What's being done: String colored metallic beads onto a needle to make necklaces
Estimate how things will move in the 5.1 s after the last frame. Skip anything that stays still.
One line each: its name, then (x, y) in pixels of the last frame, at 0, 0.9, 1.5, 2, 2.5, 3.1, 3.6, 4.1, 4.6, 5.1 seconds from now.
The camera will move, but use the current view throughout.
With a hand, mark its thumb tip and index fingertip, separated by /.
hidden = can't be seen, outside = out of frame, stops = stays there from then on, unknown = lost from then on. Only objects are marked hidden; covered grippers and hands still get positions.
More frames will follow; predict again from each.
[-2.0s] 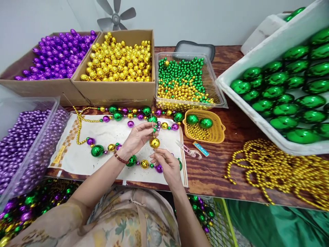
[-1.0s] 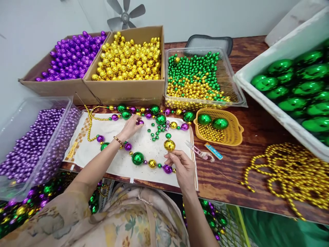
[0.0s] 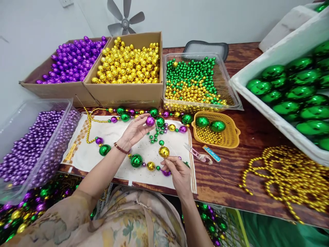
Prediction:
long beading needle: (160, 136) (157, 137) (162, 137) (167, 135) (170, 136) (170, 135) (179, 134) (179, 137) (191, 136) (183, 130)
large gold bead: (164, 152) (162, 154) (164, 148) (169, 147) (172, 149) (172, 148) (180, 149) (181, 152) (191, 153) (185, 148)
large purple bead: (151, 121) (151, 118) (159, 127) (167, 132) (170, 132) (170, 131) (179, 131) (180, 134) (193, 134) (184, 127)
small green bead: (161, 143) (159, 144) (161, 139) (168, 140) (171, 141) (171, 140) (179, 140) (179, 144) (191, 145) (184, 138)
left hand: (148, 116)/(152, 113) (148, 113)/(152, 114) (158, 125)/(161, 119) (157, 128)/(162, 122) (150, 138)/(152, 139) (150, 127)/(151, 126) (147, 128)/(149, 126) (180, 90)/(184, 91) (176, 93)/(177, 95) (178, 102)/(180, 102)
right hand: (166, 159)/(164, 161) (165, 161)/(163, 163) (166, 155)/(163, 157) (169, 154)/(168, 155) (172, 156)/(171, 157) (172, 156)/(172, 157) (180, 156)/(179, 157) (183, 158)/(178, 161) (192, 159)/(188, 161) (188, 156)/(184, 159)

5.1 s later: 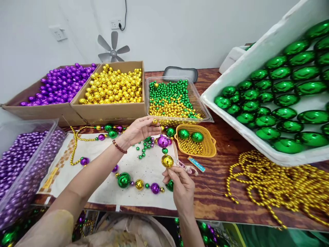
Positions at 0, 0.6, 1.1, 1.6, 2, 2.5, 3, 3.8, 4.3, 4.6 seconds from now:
long beading needle: (163, 144) (160, 148) (158, 150) (170, 144) (174, 144) (183, 142) (194, 131) (236, 131) (172, 110) (163, 111)
large gold bead: (167, 161) (166, 164) (164, 160) (156, 155) (155, 163) (153, 166) (154, 164) (142, 162) (150, 162) (150, 162)
large purple bead: (163, 141) (160, 145) (158, 142) (161, 142) (164, 153) (163, 155) hidden hidden (124, 153) (139, 164)
small gold bead: (155, 122) (152, 128) (153, 135) hidden hidden hidden hidden hidden hidden hidden
left hand: (155, 119)/(157, 119) (153, 127)/(156, 126) (153, 134)/(154, 131) (166, 131)/(168, 129) (172, 145)/(172, 143) (173, 150)/(171, 153) (172, 153)/(172, 156) (147, 155)/(148, 156) (123, 149)/(125, 150) (120, 148)/(122, 149)
right hand: (169, 169)/(167, 172) (166, 173)/(165, 177) (165, 170)/(164, 173) (170, 151)/(169, 152) (170, 142)/(172, 145) (174, 141)/(177, 144) (180, 143)/(182, 145) (220, 141)/(217, 147) (163, 138)/(163, 142) (155, 142)/(154, 141)

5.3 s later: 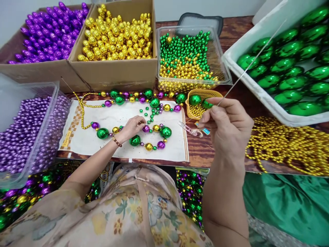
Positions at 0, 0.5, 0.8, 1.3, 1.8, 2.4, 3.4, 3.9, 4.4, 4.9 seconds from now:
long beading needle: (247, 69) (279, 84) (275, 83) (190, 132) (189, 124) (161, 112) (148, 117) (151, 116) (151, 106) (171, 112)
large green bead: (195, 100) (195, 100) (195, 100) (195, 100) (200, 99) (148, 99) (142, 95) (148, 101) (152, 106) (171, 119)
left hand: (144, 124)/(145, 125) (145, 124)/(146, 126) (144, 122)/(144, 124) (199, 102)/(197, 100) (203, 104)/(208, 94) (146, 91)/(150, 89) (136, 85)/(142, 89) (145, 96)/(148, 91) (151, 104)/(154, 97) (144, 110)/(147, 110)
right hand: (209, 107)/(207, 102) (221, 110)/(219, 109) (214, 115)/(211, 112) (183, 137)/(178, 134) (179, 135)/(173, 131) (161, 130)/(157, 127) (154, 133)/(150, 132) (154, 128)/(150, 127) (154, 124)/(153, 124) (166, 126)/(166, 129)

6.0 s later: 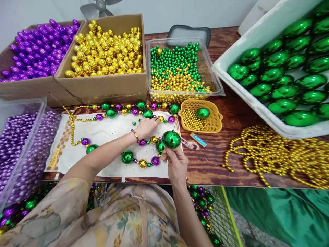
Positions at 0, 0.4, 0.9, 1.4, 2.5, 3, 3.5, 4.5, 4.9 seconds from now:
long beading needle: (175, 127) (159, 130) (146, 130) (146, 128) (189, 109) (200, 88) (179, 79) (160, 111) (142, 109)
large green bead: (171, 139) (162, 138) (153, 143) (151, 137) (143, 136) (136, 136) (131, 138) stops
small purple bead: hidden (150, 116) (137, 114) (141, 120) hidden hidden hidden hidden (123, 133)
unfinished multicolored bead necklace: (127, 157) (127, 157) (127, 157) (127, 157) (127, 157) (126, 157) (125, 158) (125, 157) (120, 157)
left hand: (155, 124)/(157, 124) (151, 112)/(149, 115) (138, 111)/(140, 110) (142, 119)/(144, 113) (156, 127)/(153, 134) (140, 126)/(142, 127) (131, 128)/(133, 128) (123, 130)/(126, 132) (95, 118)/(96, 114)
right hand: (167, 148)/(166, 151) (161, 149)/(161, 152) (155, 153)/(156, 158) (151, 148)/(151, 151) (165, 116)/(166, 118) (184, 97)/(185, 102) (157, 110)/(159, 109) (147, 130)/(149, 126) (139, 128)/(141, 125)

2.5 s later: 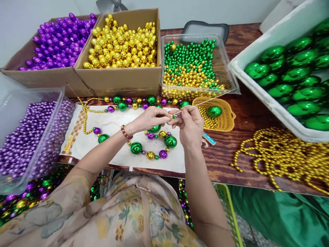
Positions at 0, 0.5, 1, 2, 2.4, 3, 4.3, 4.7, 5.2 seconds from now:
long beading needle: (206, 102) (220, 81) (199, 70) (174, 104) (156, 101) (148, 101) (146, 97) (129, 85) (104, 49)
large green bead: (154, 128) (145, 129) (140, 132) (140, 132) (140, 132) (140, 132) (140, 132) (140, 129) (143, 132)
unfinished multicolored bead necklace: (136, 148) (136, 147) (135, 148) (135, 147) (131, 147) (119, 143) (134, 149) (135, 147) (135, 150)
left hand: (170, 119)/(165, 126) (151, 119)/(152, 121) (141, 121)/(143, 122) (132, 123)/(135, 125) (107, 109)/(108, 106) (72, 100)/(76, 101) (84, 116)/(84, 115) (142, 129)/(141, 116) (148, 131)/(147, 123)
right hand: (180, 108)/(180, 111) (202, 90)/(201, 96) (174, 102)/(174, 101) (159, 122)/(161, 119) (152, 120)/(153, 118) (145, 122)/(147, 119) (146, 115)/(147, 115) (136, 105)/(138, 108) (120, 69)/(125, 78)

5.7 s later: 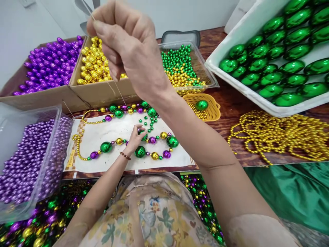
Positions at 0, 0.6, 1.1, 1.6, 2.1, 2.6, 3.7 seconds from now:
long beading needle: (88, 10) (99, 44) (113, 56) (114, 59) (140, 71) (169, 92) (178, 109)
left hand: (146, 131)/(143, 126) (142, 133)/(143, 130) (141, 133)/(142, 131) (134, 132)/(136, 133) (135, 133)/(138, 134) (133, 133)/(135, 135) (129, 117)/(131, 115)
right hand: (103, 21)/(95, 34) (112, 60)/(115, 69) (126, 70)/(128, 79) (133, 87)/(131, 88) (150, 96)/(149, 96) (170, 116)/(169, 115) (175, 128)/(174, 127)

